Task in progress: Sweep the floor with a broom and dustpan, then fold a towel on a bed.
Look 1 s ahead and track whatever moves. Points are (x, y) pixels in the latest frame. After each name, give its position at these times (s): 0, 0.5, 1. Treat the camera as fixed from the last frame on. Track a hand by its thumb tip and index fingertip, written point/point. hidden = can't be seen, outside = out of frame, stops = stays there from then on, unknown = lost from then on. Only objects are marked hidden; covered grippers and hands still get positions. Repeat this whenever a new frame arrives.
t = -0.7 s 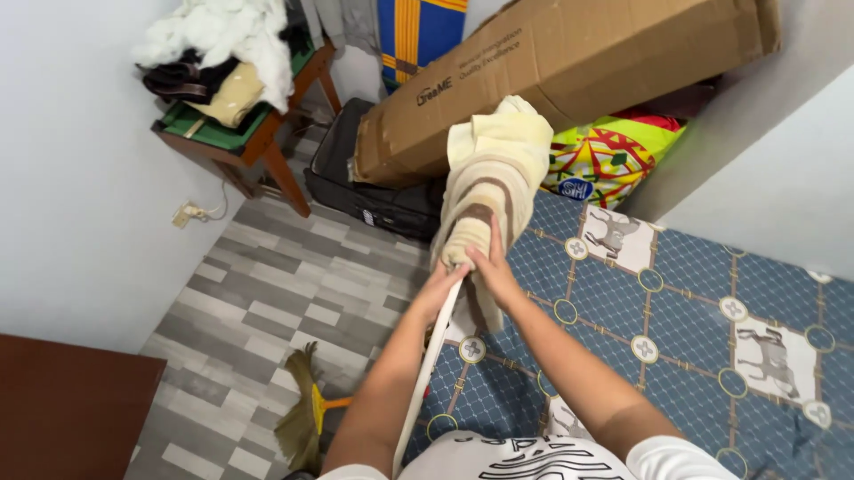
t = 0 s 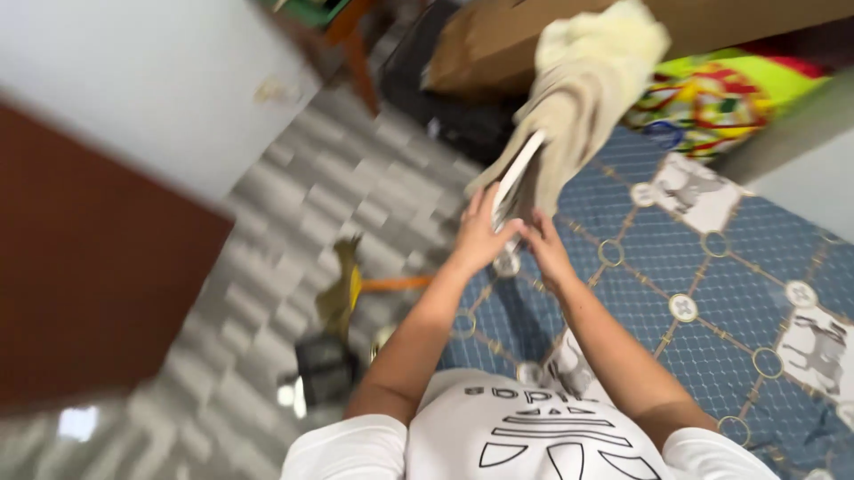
left hand: (519, 225)/(494, 184) (419, 474)/(417, 457) outside
right hand: (523, 225)/(537, 204) (458, 432)/(452, 431) (374, 431)/(371, 428)

